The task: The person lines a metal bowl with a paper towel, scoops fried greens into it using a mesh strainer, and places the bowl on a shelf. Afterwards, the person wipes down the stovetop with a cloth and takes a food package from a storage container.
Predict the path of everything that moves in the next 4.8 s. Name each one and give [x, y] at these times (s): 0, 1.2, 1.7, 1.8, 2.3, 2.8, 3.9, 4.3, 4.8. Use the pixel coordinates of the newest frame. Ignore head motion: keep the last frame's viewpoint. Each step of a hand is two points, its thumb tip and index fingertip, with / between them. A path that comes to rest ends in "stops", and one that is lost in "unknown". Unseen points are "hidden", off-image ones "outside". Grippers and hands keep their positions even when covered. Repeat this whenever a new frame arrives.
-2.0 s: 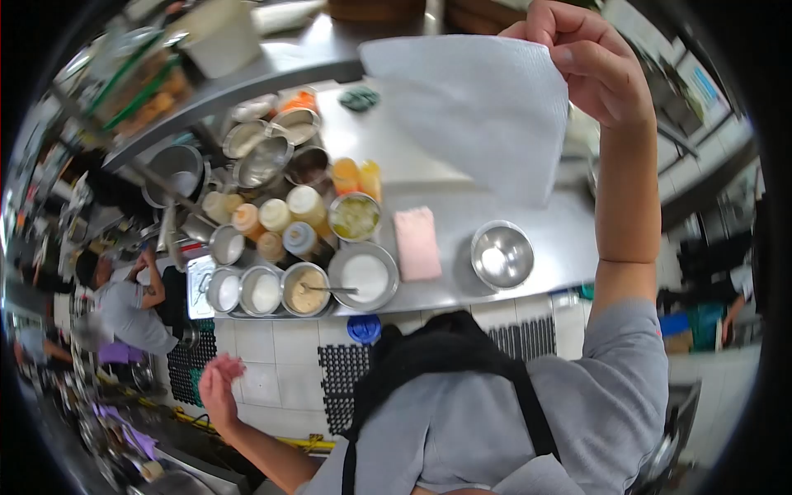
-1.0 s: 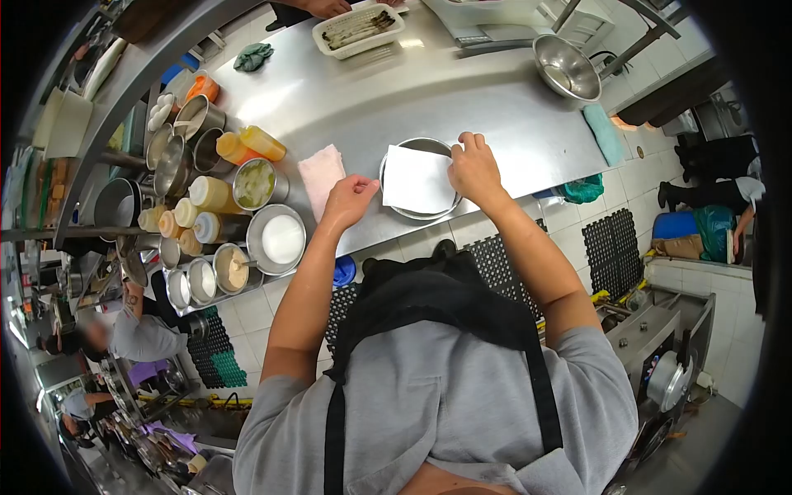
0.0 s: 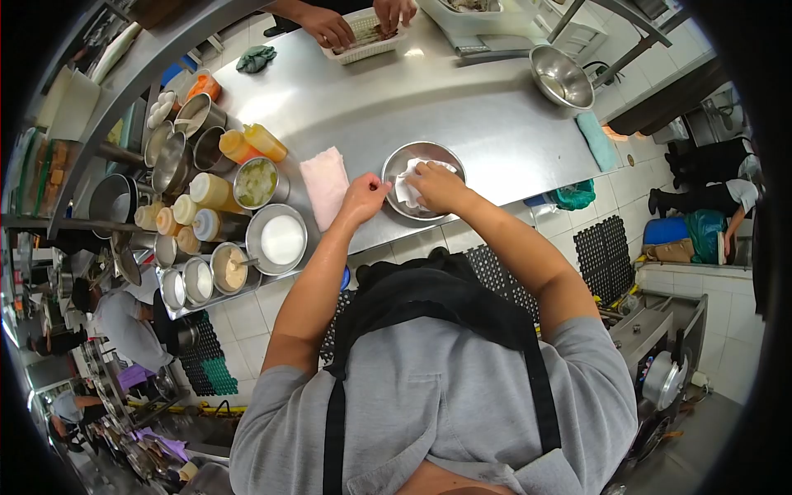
white paper towel: [415, 183] [596, 293] [634, 287] [643, 286] [674, 262] [685, 250] [708, 317] [702, 347] [694, 376]
small metal bowl: [423, 181] [600, 295] [636, 287] [645, 285] [675, 260] [686, 248] [708, 315] [702, 346] [696, 376]
long-handled mesh strainer: hidden hidden [655, 438] [655, 438] [655, 438] [655, 438] [655, 439] [664, 434] [685, 415]
fried greens: hidden hidden [651, 441] [651, 441] [651, 441] [651, 441] [652, 441] [661, 437] [683, 418]
left hand: [389, 180]/[382, 188] [589, 272]/[585, 273] [645, 264]/[635, 264] [649, 262]/[640, 265] [683, 246]/[675, 249] [692, 237]/[685, 241] [715, 310]/[710, 311] [709, 342]/[704, 344] [700, 375]/[694, 377]
right hand: [421, 192]/[410, 179] [610, 304]/[615, 297] [645, 302]/[646, 301] [658, 295]/[655, 300] [674, 296]/[666, 292] [689, 278]/[683, 279] [682, 423]/[673, 425] [684, 415]/[685, 413] [711, 365]/[711, 361]

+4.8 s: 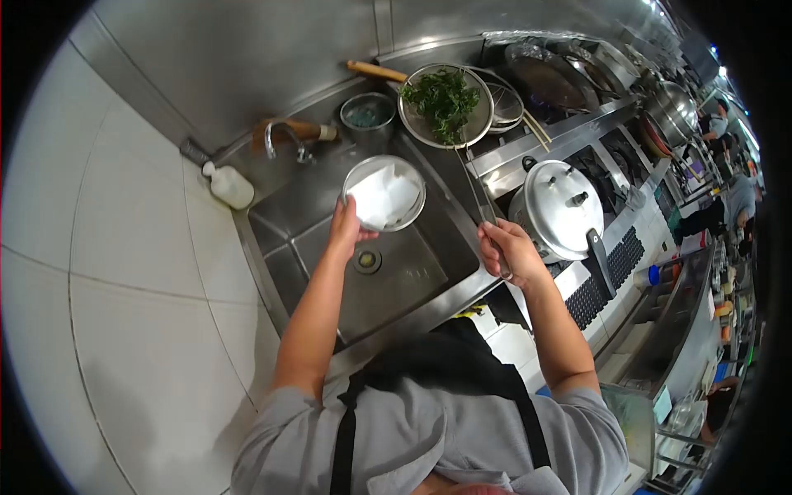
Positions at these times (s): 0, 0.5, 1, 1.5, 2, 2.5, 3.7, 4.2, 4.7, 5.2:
white paper towel: [385, 196] [379, 208] [402, 198] [404, 192] [400, 210] [391, 222] [532, 387] [532, 397] [530, 402] [521, 392]
small metal bowl: [384, 194] [382, 203] [385, 200] [386, 196] [377, 202] [375, 231] [534, 382] [535, 391] [538, 391] [528, 380]
long-handled mesh strainer: [444, 106] [402, 157] [390, 163] [393, 153] [416, 144] [416, 132] [613, 424] [606, 418] [608, 414] [628, 389]
fried greens: [441, 101] [398, 154] [383, 202] [387, 196] [378, 202] [376, 233] [532, 382] [547, 398] [547, 396] [528, 379]
left hand: [350, 192]/[356, 192] [345, 193]/[355, 197] [347, 193]/[357, 194] [350, 191]/[359, 191] [342, 199]/[352, 199] [339, 228]/[348, 226] [543, 368]/[536, 367] [550, 378]/[538, 375] [554, 377]/[541, 373] [534, 364]/[526, 361]
right hand: [488, 220]/[484, 233] [478, 279]/[478, 288] [482, 276]/[491, 278] [480, 281]/[487, 282] [477, 281]/[470, 292] [494, 282]/[486, 295] [576, 455]/[588, 451] [576, 443]/[587, 439] [578, 443]/[586, 437] [578, 442]/[580, 433]

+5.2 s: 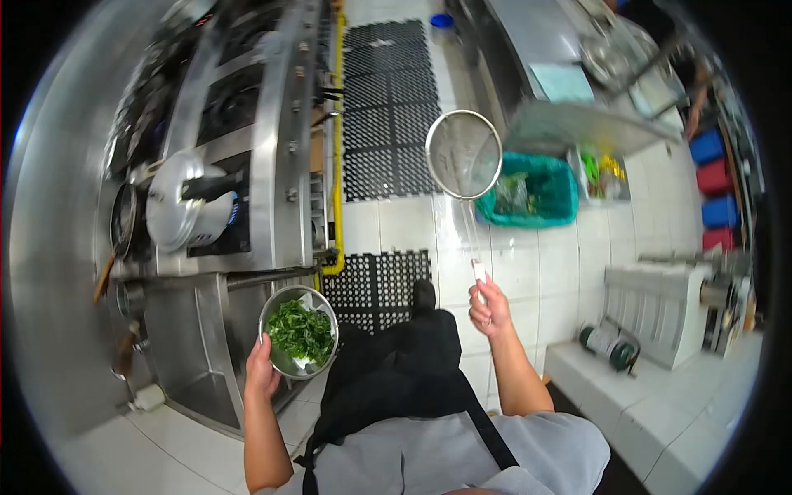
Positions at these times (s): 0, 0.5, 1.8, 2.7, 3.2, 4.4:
white paper towel: [304, 348] [226, 342] [331, 273] [503, 64] outside outside
small metal bowl: [298, 332] [224, 350] [316, 269] [485, 57] outside outside
long-handled mesh strainer: [464, 155] [74, 254] [96, 250] hidden hidden hidden
fried greens: [299, 330] [223, 350] [311, 265] [480, 57] outside outside
left hand: [264, 332]/[276, 324] [201, 361]/[209, 348] [273, 252]/[288, 232] [443, 8]/[459, 29] outside outside
right hand: [485, 278]/[478, 264] [150, 316]/[148, 301] [396, 252]/[390, 255] [531, 82]/[531, 88] outside outside

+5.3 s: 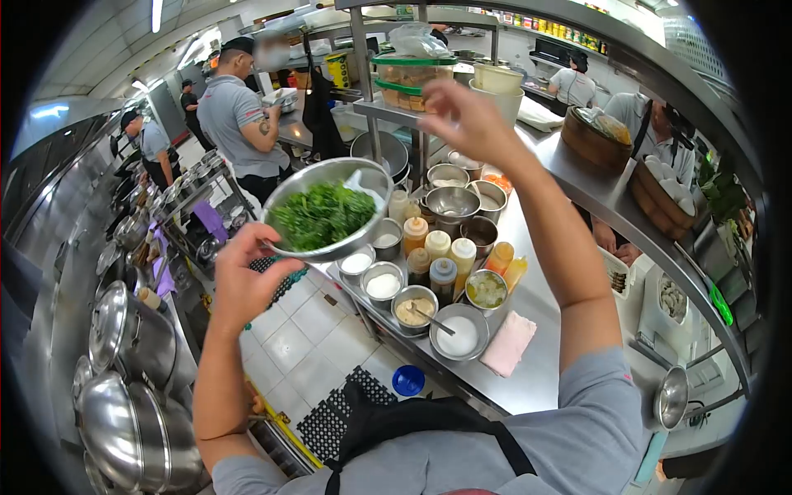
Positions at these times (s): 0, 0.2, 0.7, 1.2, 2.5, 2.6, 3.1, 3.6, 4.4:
white paper towel: [359, 192] [322, 145] [271, 78] hidden hidden hidden hidden hidden hidden
small metal bowl: [327, 210] [293, 163] [252, 95] [362, 35] [380, 25] [380, 25] [407, 37] [409, 44] [409, 44]
fried greens: [321, 215] [285, 166] [242, 93] hidden hidden hidden hidden hidden hidden
clear plastic bag: [417, 41] [406, 40] [398, 23] hidden [448, 37] [459, 31] [484, 34] [494, 54] [485, 46]
left hand: [296, 259]/[279, 237] [258, 206]/[244, 185] [215, 122]/[210, 105] [326, 43]/[321, 36] [346, 29]/[339, 27] [346, 31]/[339, 30] [375, 43]/[369, 31] [309, 156]/[307, 138] [295, 251]/[298, 250]
right hand: [425, 119]/[428, 90] [405, 49]/[425, 22] [420, 22]/[417, 17] [398, 67]/[408, 54] [461, 37]/[464, 39] [477, 31]/[476, 36] [506, 26]/[515, 29] [523, 49]/[521, 39] [506, 35]/[502, 30]

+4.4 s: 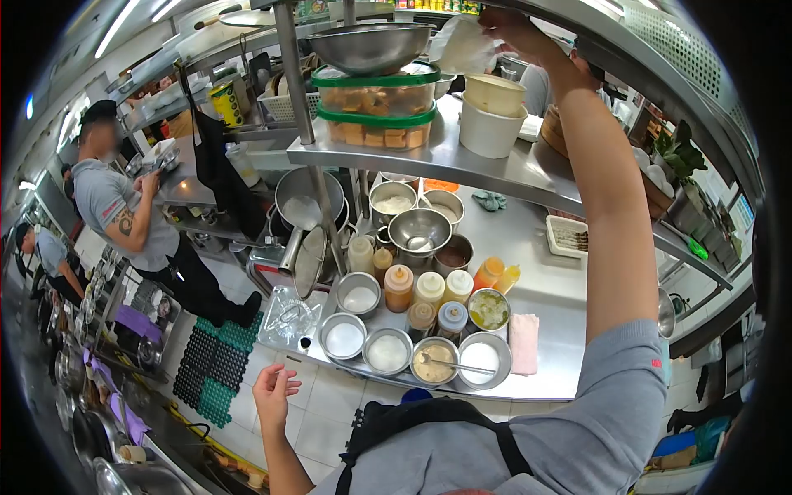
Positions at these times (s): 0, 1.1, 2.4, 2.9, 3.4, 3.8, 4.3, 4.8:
clear plastic bag: [462, 47] [444, 113] hidden hidden hidden hidden hidden hidden
left hand: [283, 369]/[284, 364] [287, 370]/[287, 364] [334, 381]/[330, 383] [378, 413]/[377, 415] [374, 258]/[367, 227] [376, 252]/[369, 228] [454, 422]/[466, 414] [505, 445]/[512, 439]
right hand: [486, 33]/[478, 26] [461, 82]/[451, 83] [477, 440]/[476, 447] [476, 455]/[474, 452] [477, 473]/[474, 472] [441, 487]/[441, 487] [441, 479]/[442, 479] outside

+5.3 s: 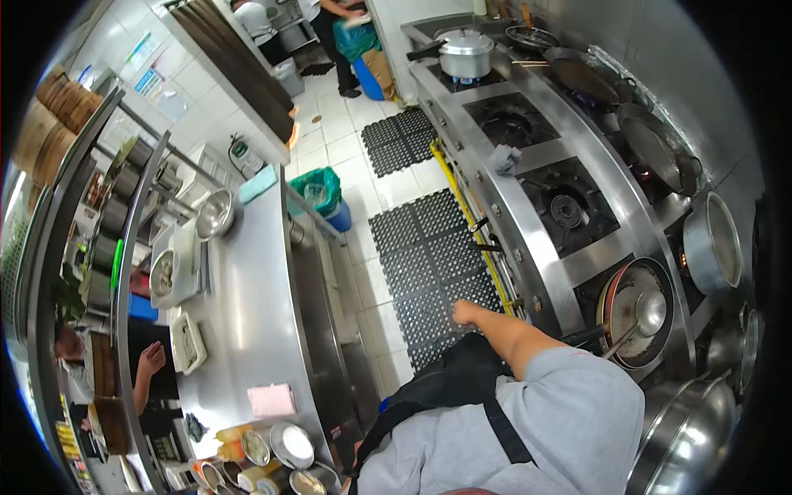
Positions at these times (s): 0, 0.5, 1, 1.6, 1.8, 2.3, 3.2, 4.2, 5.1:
left hand: [375, 431]/[373, 431] [359, 336]/[360, 339] [340, 302]/[335, 305] [354, 239]/[350, 246] [358, 248]/[354, 255] [360, 245]/[360, 251] [335, 189]/[336, 198] [335, 203]/[336, 210] [333, 204]/[334, 211]
right hand: [455, 312]/[457, 313] [490, 306]/[494, 306] [467, 266]/[467, 273] [436, 208]/[438, 213] [417, 210]/[416, 215] [423, 201]/[419, 207] [350, 164]/[349, 167] [346, 140]/[359, 144] [380, 149]/[384, 149]

